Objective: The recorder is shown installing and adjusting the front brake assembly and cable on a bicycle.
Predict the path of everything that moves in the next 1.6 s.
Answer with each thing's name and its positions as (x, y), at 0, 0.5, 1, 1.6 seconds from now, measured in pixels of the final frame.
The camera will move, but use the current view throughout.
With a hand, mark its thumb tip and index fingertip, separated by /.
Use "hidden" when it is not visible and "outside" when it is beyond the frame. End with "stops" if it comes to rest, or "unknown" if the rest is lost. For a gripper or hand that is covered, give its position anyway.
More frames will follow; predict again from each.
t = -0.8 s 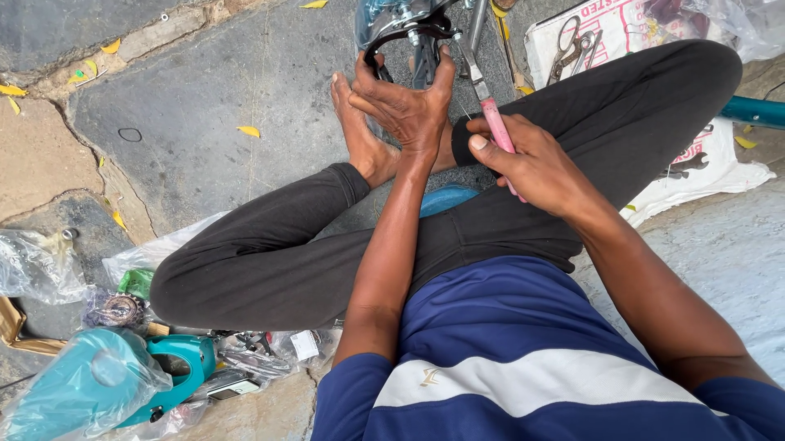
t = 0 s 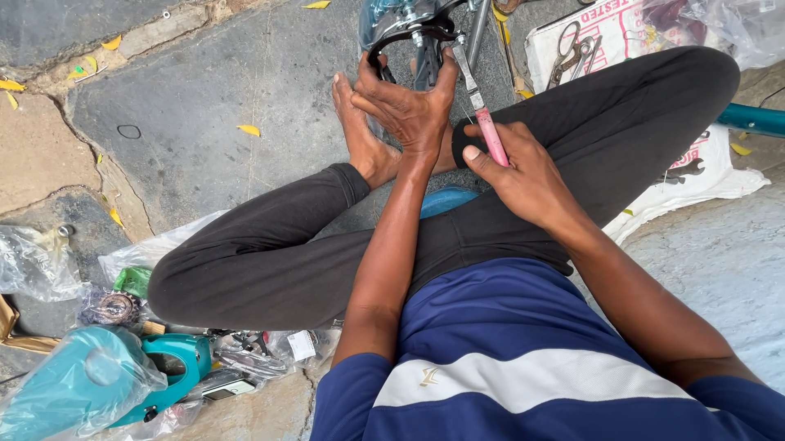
pink-handled pliers: (485, 120) (485, 118) (486, 114) (541, 113)
left hand: (451, 59)/(366, 53) (452, 60)/(367, 55) (451, 60)/(367, 54) (434, 82)/(349, 64)
right hand: (466, 152)/(470, 128) (467, 148)/(470, 130) (467, 144)/(472, 127) (527, 111)/(516, 111)

